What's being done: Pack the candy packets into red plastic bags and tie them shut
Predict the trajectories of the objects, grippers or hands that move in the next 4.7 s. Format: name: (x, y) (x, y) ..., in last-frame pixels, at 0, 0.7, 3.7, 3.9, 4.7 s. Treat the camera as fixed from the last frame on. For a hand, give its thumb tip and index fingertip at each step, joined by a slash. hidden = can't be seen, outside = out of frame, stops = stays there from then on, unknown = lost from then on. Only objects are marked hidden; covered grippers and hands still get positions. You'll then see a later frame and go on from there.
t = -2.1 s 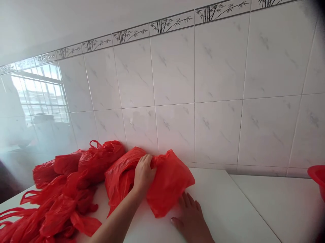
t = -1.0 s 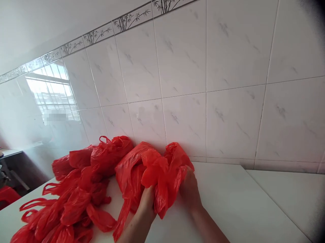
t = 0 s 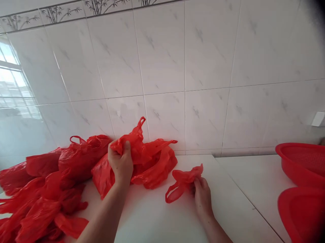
red plastic bag: (185, 181) (188, 193) (187, 222) (192, 229) (182, 220)
left hand: (130, 143)/(125, 140) (173, 204)/(181, 189) (176, 236)/(180, 237) outside (155, 222)/(147, 198)
right hand: (196, 177)/(194, 183) (197, 181)/(205, 193) (203, 211)/(201, 215) (211, 205)/(209, 214) (201, 208)/(201, 221)

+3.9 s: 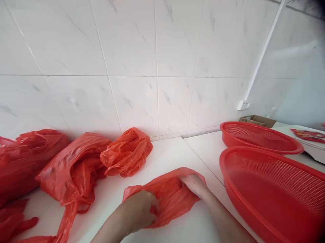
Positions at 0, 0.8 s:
red plastic bag: (168, 196) (160, 193)
left hand: (150, 216)/(155, 218) (135, 203)/(124, 186)
right hand: (181, 175)/(180, 181) (175, 179)/(174, 188)

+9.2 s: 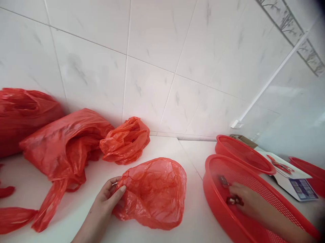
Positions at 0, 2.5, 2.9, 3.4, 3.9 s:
red plastic bag: (154, 192) (150, 188) (150, 190) (147, 191) (146, 188)
small dark red candy packet: hidden hidden (174, 182) (154, 205) hidden
left hand: (127, 183)/(127, 178) (130, 187)/(130, 179) (128, 188)/(129, 182) (123, 185)/(124, 181) (105, 162)/(104, 156)

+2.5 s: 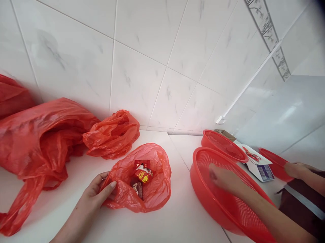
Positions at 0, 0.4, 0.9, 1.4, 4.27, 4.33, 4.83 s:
red plastic bag: (140, 180) (139, 182) (136, 183) (135, 180) (139, 170) (138, 170) (131, 171)
small dark red candy packet: hidden (163, 172) (143, 195) hidden hidden hidden hidden
left hand: (119, 181)/(118, 173) (117, 181)/(117, 175) (111, 179)/(112, 175) (90, 156)/(88, 150) (132, 152)/(132, 158) (133, 153)/(132, 159) (130, 158)/(126, 161)

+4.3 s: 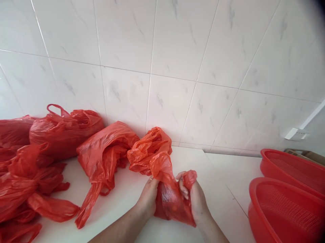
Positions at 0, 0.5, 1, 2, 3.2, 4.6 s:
red plastic bag: (172, 194) (164, 193) (166, 196) (170, 205) (171, 214) (186, 206)
left hand: (166, 172)/(165, 179) (162, 177)/(159, 181) (164, 179)/(159, 182) (169, 186)/(163, 189) (169, 177)/(173, 185) (186, 213)/(196, 209)
right hand: (185, 175)/(179, 179) (166, 199)/(164, 185) (171, 187)/(168, 189) (169, 192)/(169, 170) (175, 191)/(167, 182) (185, 179)/(186, 178)

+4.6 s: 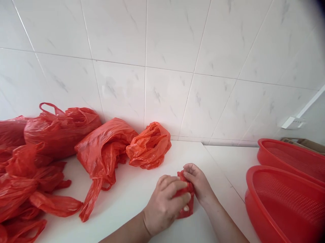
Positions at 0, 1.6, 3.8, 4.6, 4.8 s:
red plastic bag: (185, 196) outside hidden hidden hidden
red plastic bag: hidden hidden (182, 178) (182, 167) (177, 173)
left hand: (185, 202)/(195, 199) outside (181, 191)/(184, 199) (150, 169)/(147, 161) (164, 182)/(162, 165)
right hand: (184, 171)/(185, 170) (192, 170)/(191, 170) (198, 165)/(189, 163) (203, 163)/(202, 163) (195, 165)/(192, 168)

